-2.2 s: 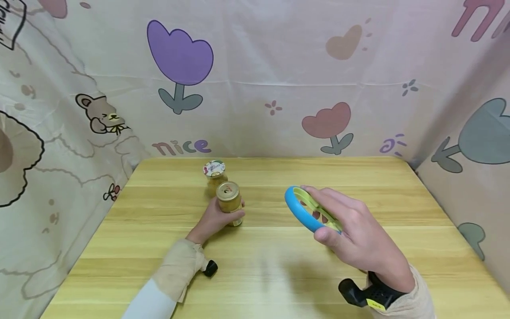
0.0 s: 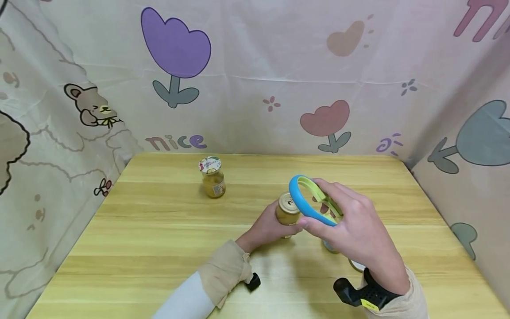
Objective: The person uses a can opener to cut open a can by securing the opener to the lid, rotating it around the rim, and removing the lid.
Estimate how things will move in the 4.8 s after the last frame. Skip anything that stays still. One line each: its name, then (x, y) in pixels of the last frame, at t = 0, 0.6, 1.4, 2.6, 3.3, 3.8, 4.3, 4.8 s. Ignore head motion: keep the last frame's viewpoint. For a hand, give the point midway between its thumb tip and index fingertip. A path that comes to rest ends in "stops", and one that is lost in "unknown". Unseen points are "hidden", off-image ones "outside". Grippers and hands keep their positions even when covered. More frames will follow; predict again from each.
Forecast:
blue and green jar opener: (321, 205) (321, 205) (314, 206) (313, 206) (304, 230) (311, 227) stops
glass jar of yellow fruit: (288, 218) (293, 222) (292, 224) (295, 225) (294, 227) stops
gold metal jar lid: (290, 204) (296, 208) (298, 210) (301, 212) stops
left hand: (297, 217) (305, 223) (306, 224) (309, 226) (305, 230) stops
right hand: (301, 202) (302, 203) (295, 202) (292, 204) (283, 225) (293, 223) (298, 226) (297, 228)

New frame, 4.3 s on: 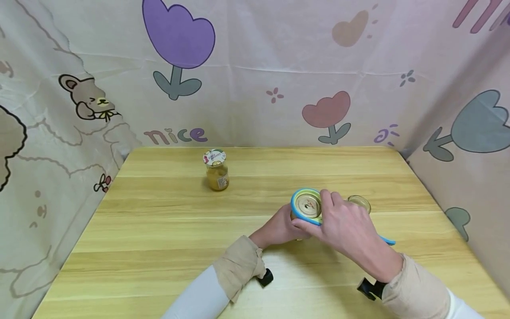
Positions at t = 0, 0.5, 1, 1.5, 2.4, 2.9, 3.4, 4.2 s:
blue and green jar opener: (322, 215) (321, 216) (322, 218) (322, 218) (323, 231) (324, 234) (323, 240) (324, 241)
glass jar of yellow fruit: (303, 220) (303, 220) (303, 222) (303, 224) (301, 235) (302, 239) (300, 247) (300, 251)
gold metal jar lid: (308, 206) (308, 206) (308, 209) (307, 210) (306, 224) (308, 229) (305, 236) (306, 239)
left hand: (311, 221) (311, 221) (312, 223) (311, 226) (308, 241) (309, 246) (307, 256) (305, 262)
right hand: (308, 215) (307, 218) (308, 220) (307, 222) (304, 235) (306, 239) (305, 248) (303, 249)

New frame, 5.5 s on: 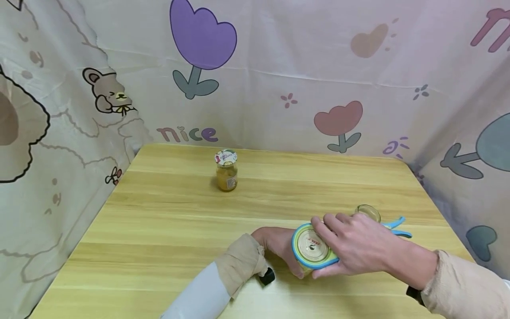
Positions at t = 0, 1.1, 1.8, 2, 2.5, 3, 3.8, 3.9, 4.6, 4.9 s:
blue and green jar opener: (331, 245) (338, 260) (347, 273) (348, 276) (352, 283) (353, 285) (349, 288) (349, 287) (352, 279) (353, 276)
glass jar of yellow fruit: (307, 257) (311, 238) (314, 237) (315, 234) (315, 228) (313, 224) stops
gold metal jar lid: (313, 245) (318, 259) (328, 272) (330, 277) (335, 283) (337, 284) (333, 285) (333, 285) (330, 275) (329, 272)
left hand: (312, 267) (318, 266) (320, 256) (319, 252) (318, 244) (319, 240) (319, 236) stops
right hand: (311, 253) (316, 265) (325, 279) (327, 283) (334, 291) (336, 294) (335, 301) (334, 301) (337, 281) (336, 275)

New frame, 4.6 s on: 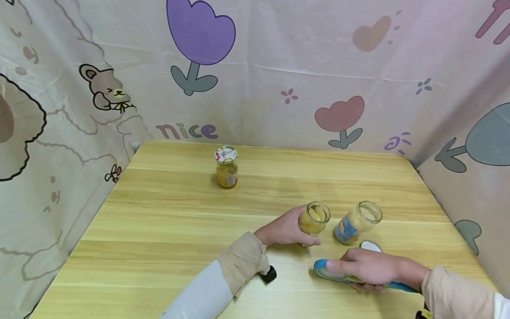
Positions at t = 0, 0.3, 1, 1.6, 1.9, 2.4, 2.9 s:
blue and green jar opener: (354, 276) (354, 273) (354, 270) (353, 270) (353, 270) (354, 275) (331, 284)
gold metal jar lid: (331, 272) (331, 269) (330, 265) (320, 256) stops
right hand: (338, 279) (337, 272) (332, 268) (333, 268) (333, 268) (335, 276) (319, 293)

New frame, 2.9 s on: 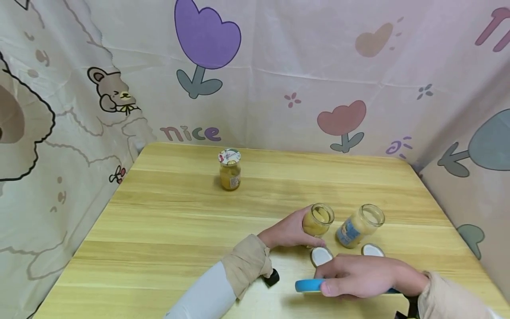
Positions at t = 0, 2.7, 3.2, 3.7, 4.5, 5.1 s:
blue and green jar opener: (335, 286) (307, 196) (307, 196) (312, 196) (311, 198) (312, 201)
right hand: (322, 295) (289, 193) (289, 193) (294, 191) (293, 193) (292, 195)

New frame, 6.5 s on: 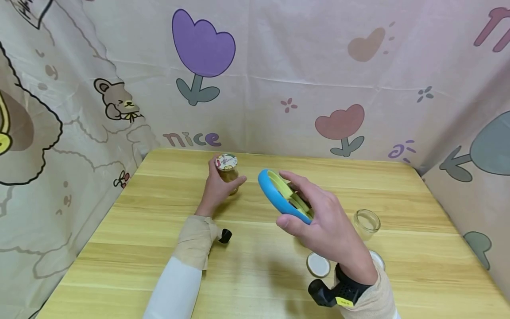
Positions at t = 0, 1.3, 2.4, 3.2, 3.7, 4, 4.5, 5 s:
blue and green jar opener: (292, 202) (295, 191) (285, 195) (282, 194) (285, 191) (282, 193) (282, 191) (278, 192)
glass jar with patterned white lid: (228, 175) (228, 178) (232, 181) (234, 184) (236, 185) (236, 187) (239, 191) (244, 199)
left hand: (225, 166) (227, 172) (231, 176) (234, 178) (234, 179) (235, 181) (239, 186) (244, 192)
right hand: (271, 196) (278, 185) (276, 190) (270, 198) (271, 196) (271, 196) (271, 197) (267, 200)

